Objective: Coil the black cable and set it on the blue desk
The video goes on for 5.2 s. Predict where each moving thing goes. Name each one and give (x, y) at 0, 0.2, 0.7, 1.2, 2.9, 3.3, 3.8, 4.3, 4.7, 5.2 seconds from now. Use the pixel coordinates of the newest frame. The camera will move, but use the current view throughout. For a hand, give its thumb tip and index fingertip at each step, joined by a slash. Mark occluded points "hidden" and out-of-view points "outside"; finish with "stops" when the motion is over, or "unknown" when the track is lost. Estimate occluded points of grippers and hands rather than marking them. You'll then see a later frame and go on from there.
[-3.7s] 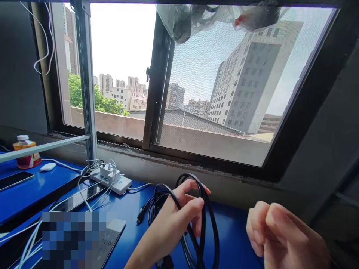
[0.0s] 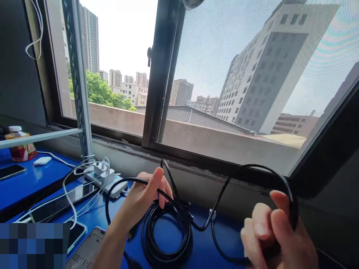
black HDMI cable: (216, 205) (226, 218) (198, 213) (184, 216) (225, 211) (199, 212) (225, 218) (223, 207) (234, 207) (239, 201)
left hand: (167, 163)/(167, 210) (146, 152)/(139, 197) (180, 167)/(167, 211) (166, 159)/(156, 210) (202, 185)/(195, 202) (174, 161)/(160, 189) (187, 181)/(182, 208) (191, 187)/(191, 217) (205, 199)/(193, 250) (214, 195)/(224, 212)
right hand: (268, 200)/(258, 187) (280, 195)/(274, 184) (232, 187)/(219, 170) (202, 187)/(187, 180) (252, 200)/(247, 185) (204, 192)/(209, 179) (256, 212)/(247, 186) (230, 192)/(244, 178) (241, 197)/(235, 187) (239, 211)/(226, 201)

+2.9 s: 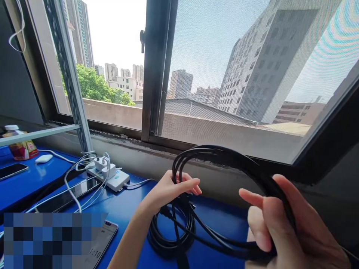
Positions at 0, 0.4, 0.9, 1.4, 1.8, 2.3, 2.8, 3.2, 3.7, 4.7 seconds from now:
black HDMI cable: (227, 200) (200, 202) (227, 207) (225, 197) (237, 195) (242, 190) (209, 187) (202, 194) (209, 194) (210, 198)
left hand: (202, 176)/(196, 192) (173, 152)/(160, 181) (188, 172)/(183, 198) (192, 177)/(192, 207) (206, 189)/(195, 238) (215, 184)/(226, 201) (179, 157)/(184, 163) (163, 149)/(177, 175) (185, 158)/(174, 182) (197, 167)/(199, 160)
right hand: (256, 189)/(250, 173) (205, 182)/(210, 169) (260, 200)/(249, 174) (232, 181)/(247, 167) (244, 186)/(237, 175) (242, 200)/(228, 190) (218, 177)/(257, 153) (214, 175)/(223, 155) (229, 173)/(224, 168) (222, 174)/(219, 171)

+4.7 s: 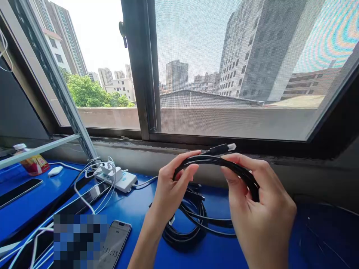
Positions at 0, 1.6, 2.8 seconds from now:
black HDMI cable: (214, 191) (185, 208) (182, 206)
left hand: (197, 160)/(199, 152) (168, 190)/(164, 197) (164, 196)/(168, 196)
right hand: (223, 164)/(221, 161) (190, 173)/(203, 166) (193, 192)/(193, 186)

